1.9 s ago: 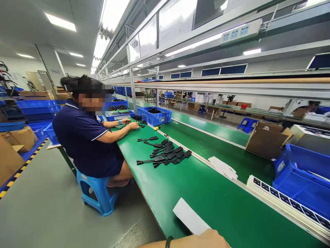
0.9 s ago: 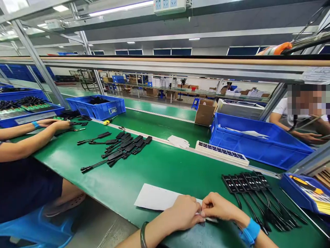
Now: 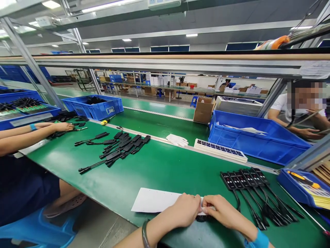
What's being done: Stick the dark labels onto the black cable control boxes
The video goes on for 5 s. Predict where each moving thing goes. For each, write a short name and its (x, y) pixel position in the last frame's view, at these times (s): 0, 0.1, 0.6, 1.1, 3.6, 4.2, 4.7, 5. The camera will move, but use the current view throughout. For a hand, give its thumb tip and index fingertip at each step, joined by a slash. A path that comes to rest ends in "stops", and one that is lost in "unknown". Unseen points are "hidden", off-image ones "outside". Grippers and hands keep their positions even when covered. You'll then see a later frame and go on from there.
white label backing sheet: (173, 203) (174, 203) (178, 200) (185, 204) (186, 158) stops
black cable control box: hidden hidden hidden hidden (174, 156) (201, 181) (203, 184) (204, 184)
dark button label: hidden hidden hidden hidden (209, 174) (209, 181) (204, 183) (205, 183)
left hand: (202, 209)/(199, 207) (200, 211)/(197, 206) (181, 208)/(178, 203) (159, 206)/(160, 201) (178, 158)/(176, 152) (207, 191)/(202, 177) (207, 196)/(205, 180) (208, 192)/(206, 180)
right hand: (204, 208)/(208, 215) (205, 207)/(208, 213) (204, 202)/(207, 209) (207, 206)/(208, 212) (215, 170)/(214, 170) (211, 174)/(211, 175) (206, 176)/(207, 178) (205, 176)/(207, 178)

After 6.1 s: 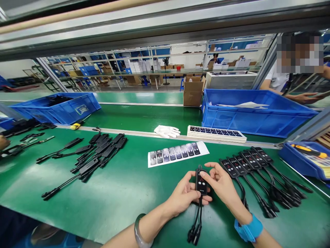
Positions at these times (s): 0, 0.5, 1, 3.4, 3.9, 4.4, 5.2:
black cable control box: (201, 182) (195, 177) (195, 176) hidden hidden hidden hidden
black cable control box: hidden hidden hidden hidden (115, 162) (128, 168) (197, 184)
black cable control box: hidden hidden hidden (134, 144) (144, 153) stops
black cable control box: hidden hidden hidden (128, 140) (134, 146) stops
dark button label: (202, 182) (195, 177) (195, 176) hidden hidden hidden hidden
dark button label: (195, 149) (195, 149) (195, 149) (195, 149) (195, 149) (201, 170) (200, 184)
left hand: (207, 194)/(202, 178) (193, 172)/(196, 171) (197, 175)/(196, 172) (128, 155)/(127, 144) (117, 168)/(116, 158) (135, 174)/(133, 163) (203, 202)/(201, 180)
right hand: (202, 171)/(205, 167) (191, 191)/(191, 167) (197, 178)/(192, 166) unknown

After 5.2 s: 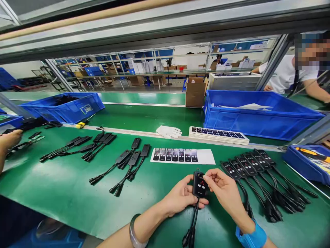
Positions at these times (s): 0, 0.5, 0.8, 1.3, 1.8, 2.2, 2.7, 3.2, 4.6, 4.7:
black cable control box: (199, 185) (201, 186) (202, 186) (202, 187) (197, 182) (195, 182) (228, 166) hidden hidden hidden
black cable control box: (145, 150) (145, 150) (145, 150) (145, 150) (145, 150) (145, 150) (145, 150) (145, 150) (195, 178) (196, 180)
dark button label: (201, 185) (202, 186) (203, 187) (203, 187) (197, 181) (195, 181) (228, 165) hidden hidden hidden
dark button label: (194, 156) (194, 156) (194, 156) (194, 156) (194, 156) (194, 156) (194, 156) (194, 156) (200, 177) (199, 179)
left hand: (204, 203)/(202, 181) (206, 200)/(204, 183) (207, 201)/(205, 182) (207, 200)/(205, 185) (193, 175)/(198, 177) (200, 179)/(199, 178) (182, 174)/(186, 163) (177, 172)/(182, 164) (198, 193)/(195, 176) (199, 196)/(197, 178)
right hand: (204, 176)/(205, 178) (203, 177)/(205, 179) (203, 176)/(205, 179) (203, 176)/(207, 169) (192, 195)/(193, 166) (198, 179)/(192, 167) (232, 171)/(230, 161) (197, 152)/(195, 152) (202, 169)/(203, 171) (201, 170)/(201, 172)

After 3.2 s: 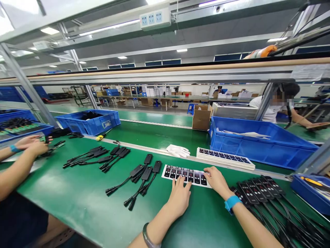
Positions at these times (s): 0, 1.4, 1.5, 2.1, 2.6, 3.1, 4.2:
black cable control box: (157, 167) (206, 198) (207, 200) (209, 201) (209, 201) (208, 200) (215, 186)
dark button label: (204, 179) (210, 198) (210, 199) (210, 201) (210, 201) (208, 199) (215, 185)
left hand: (187, 192)/(191, 183) (210, 212)/(205, 196) (211, 215)/(207, 198) (213, 212)/(208, 199) (214, 213)/(208, 200) (211, 208)/(205, 198) (202, 191)/(201, 182)
right hand: (206, 172)/(203, 172) (213, 188)/(213, 191) (211, 189)/(211, 192) (211, 190)/(211, 194) (210, 190)/(211, 193) (208, 190)/(208, 187) (216, 193)/(213, 176)

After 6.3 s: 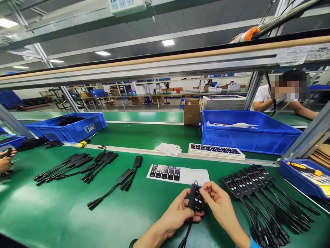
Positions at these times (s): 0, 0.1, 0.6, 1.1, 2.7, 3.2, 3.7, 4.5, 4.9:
black cable control box: (194, 197) (196, 198) (198, 199) (200, 200) (192, 192) (263, 171) stops
black cable control box: (138, 162) (138, 162) (138, 162) (138, 162) (138, 162) (138, 162) (138, 162) (140, 166) (168, 173)
dark button label: (199, 198) (198, 198) (199, 199) (200, 200) (192, 191) (263, 171) stops
dark button label: (177, 174) (177, 174) (177, 174) (177, 174) (177, 174) (177, 174) (177, 174) (193, 194) (199, 189)
left hand: (198, 216)/(198, 194) (200, 217)/(199, 196) (202, 215)/(201, 199) (204, 212)/(202, 200) (187, 190)/(195, 183) (179, 189)/(181, 180) (166, 189)/(169, 175) (144, 171)/(141, 167) (170, 178)/(167, 169)

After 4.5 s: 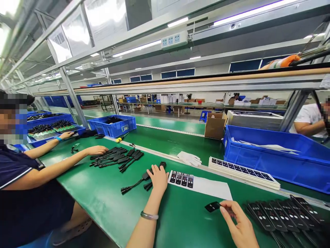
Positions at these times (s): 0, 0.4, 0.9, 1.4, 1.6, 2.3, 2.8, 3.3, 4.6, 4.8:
black cable control box: (161, 167) (187, 180) (216, 212) (219, 216) (220, 215) (220, 218) (215, 212) (216, 214) hidden hidden
dark button label: (212, 207) (219, 203) (223, 210) (220, 215) (221, 216) (220, 218) (215, 212) (216, 213) hidden hidden
left hand: (165, 173)/(162, 168) (189, 185)/(187, 176) (217, 227)/(216, 208) (219, 234)/(219, 212) (220, 231)/(220, 213) (222, 233)/(219, 214) (214, 208)/(215, 210) (218, 210)/(214, 209) (184, 199)/(193, 183) (183, 194)/(192, 180)
right hand: (221, 208)/(220, 206) (228, 203)/(226, 203) (228, 202)/(227, 207) (221, 205)/(221, 209) (222, 205)/(221, 209) (222, 206)/(223, 205) (212, 219)/(213, 199) (216, 211)/(212, 196) (200, 180)/(197, 178) (199, 179)/(196, 181)

